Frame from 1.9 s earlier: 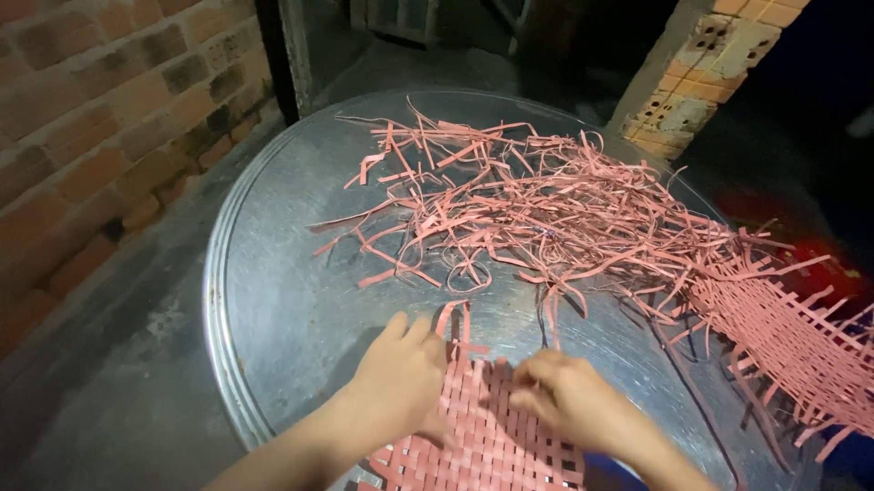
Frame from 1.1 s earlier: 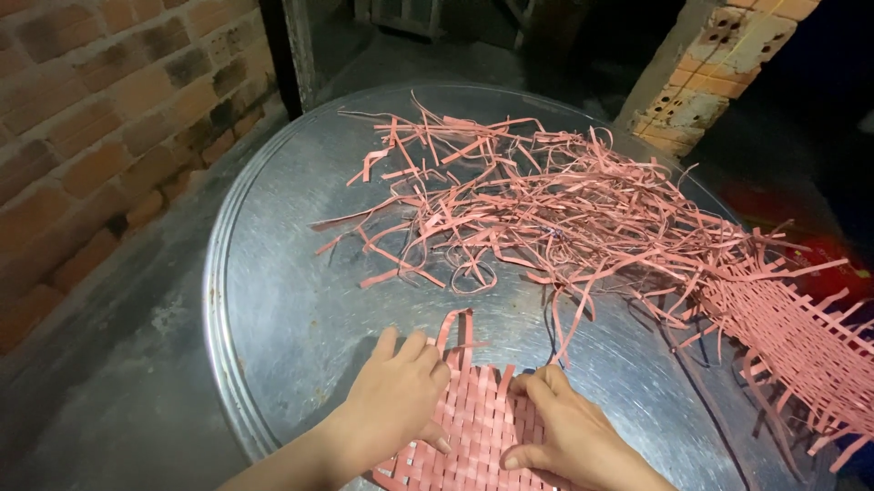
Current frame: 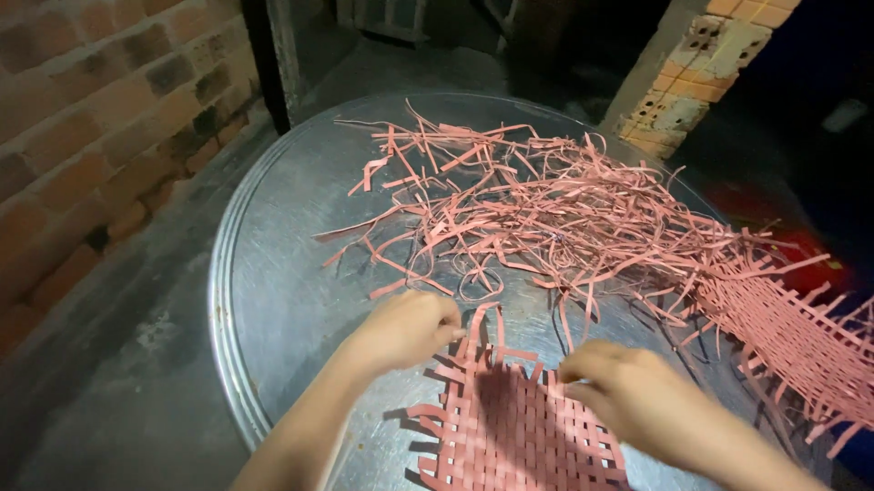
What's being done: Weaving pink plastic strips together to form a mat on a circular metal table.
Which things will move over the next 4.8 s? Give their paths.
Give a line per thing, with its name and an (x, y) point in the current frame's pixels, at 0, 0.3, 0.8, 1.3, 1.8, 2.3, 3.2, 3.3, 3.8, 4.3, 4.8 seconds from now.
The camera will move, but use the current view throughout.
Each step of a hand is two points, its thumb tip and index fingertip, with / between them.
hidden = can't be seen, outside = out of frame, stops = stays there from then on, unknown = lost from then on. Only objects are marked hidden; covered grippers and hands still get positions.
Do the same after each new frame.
flat pink woven mat: (516, 439) (517, 443) (516, 444) (517, 442) (519, 439) (519, 438) (538, 463) (536, 465) (534, 467) (533, 470) (536, 482)
left hand: (458, 330)/(446, 343) (453, 340)/(456, 351) (448, 333)/(464, 343) (416, 329)/(442, 334) (459, 362)/(478, 350) (457, 360)/(464, 368) (529, 438)/(501, 411) (504, 419)/(495, 385) (509, 432)/(485, 373) (502, 430)/(502, 378) (515, 445)/(497, 378)
right hand: (564, 392)/(557, 390) (485, 376)/(480, 377) (495, 376)/(485, 368) (479, 371)/(475, 362) (487, 366)/(485, 369) (485, 361)/(477, 365) (564, 410)/(565, 404) (554, 421)/(553, 397) (538, 435)/(549, 403) (537, 435)/(555, 409) (524, 448)/(531, 397)

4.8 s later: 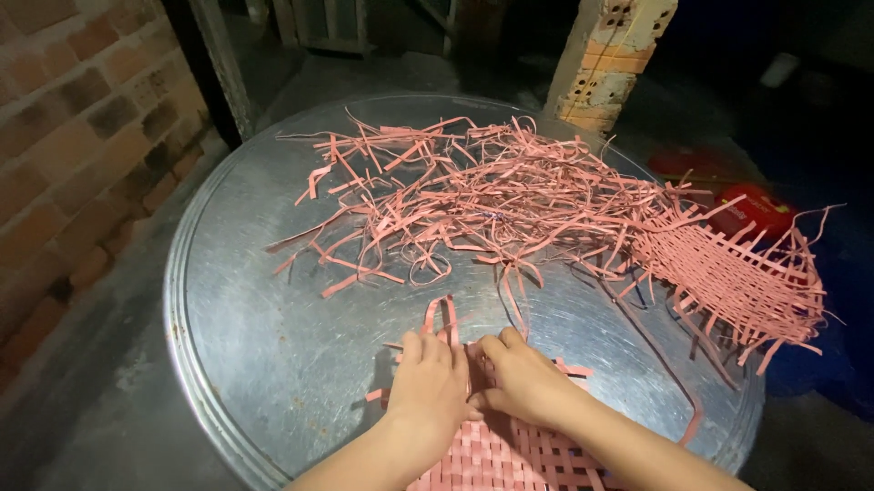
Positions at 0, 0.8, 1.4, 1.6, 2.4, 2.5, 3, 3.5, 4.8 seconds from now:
left hand: (471, 408)/(449, 350) (474, 409)/(444, 350) (447, 385)/(443, 359) (464, 441)/(454, 427) (485, 453)/(439, 373) (490, 452)/(442, 372) (488, 450)/(435, 366) (487, 447)/(442, 368) (483, 454)/(440, 360)
right hand: (477, 408)/(480, 361) (482, 402)/(474, 363) (509, 387)/(482, 369) (540, 393)/(529, 368) (497, 423)/(508, 383) (483, 425)/(494, 376) (469, 431)/(487, 376) (473, 429)/(479, 362) (471, 430)/(479, 354)

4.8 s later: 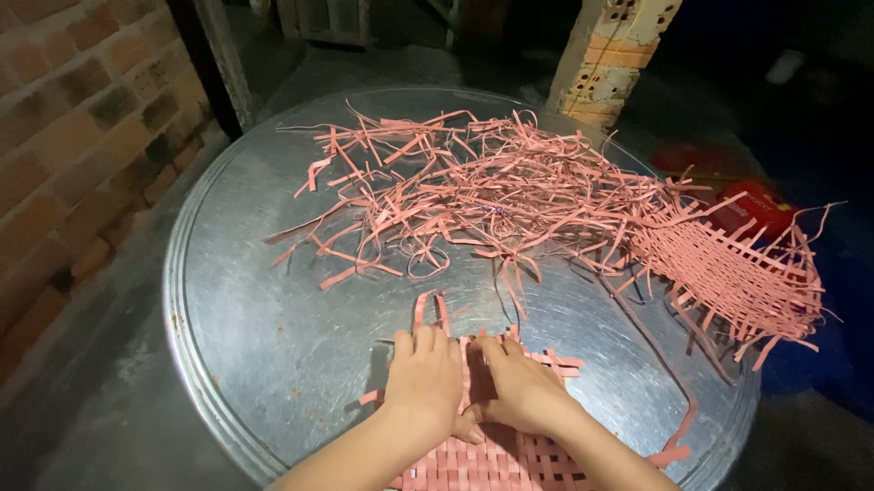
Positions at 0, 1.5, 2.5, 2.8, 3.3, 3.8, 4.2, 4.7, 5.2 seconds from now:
left hand: (479, 445)/(437, 353) (480, 442)/(454, 355) (480, 439)/(453, 355) (482, 439)/(452, 359) (481, 440)/(453, 357) (449, 393)/(423, 362) (446, 394)/(415, 355) (443, 397)/(414, 358) (445, 396)/(429, 351)
right hand: (467, 422)/(476, 347) (470, 415)/(472, 346) (504, 400)/(520, 340) (503, 404)/(517, 350) (503, 406)/(514, 359) (498, 406)/(514, 355) (497, 407)/(514, 354) (498, 406)/(515, 351) (499, 405)/(512, 362)

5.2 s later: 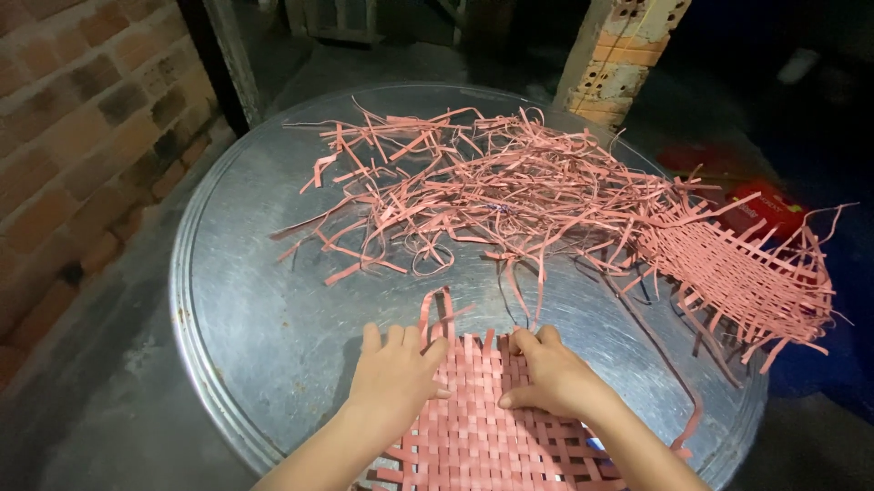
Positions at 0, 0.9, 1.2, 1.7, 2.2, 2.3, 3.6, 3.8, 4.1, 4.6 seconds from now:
left hand: (448, 392)/(432, 347) (443, 389)/(428, 356) (445, 389)/(429, 357) (445, 390)/(432, 357) (433, 387)/(422, 330) (384, 401)/(375, 364) (442, 479)/(448, 460) outside/(463, 472) outside/(461, 461) outside/(460, 452)
right hand: (502, 403)/(515, 359) (503, 402)/(514, 362) (503, 403)/(513, 362) (501, 402)/(514, 361) (574, 385)/(576, 361) (621, 377)/(619, 365) (587, 460)/(564, 391) (580, 454)/(565, 389) (593, 430)/(586, 422) (595, 439)/(580, 432)

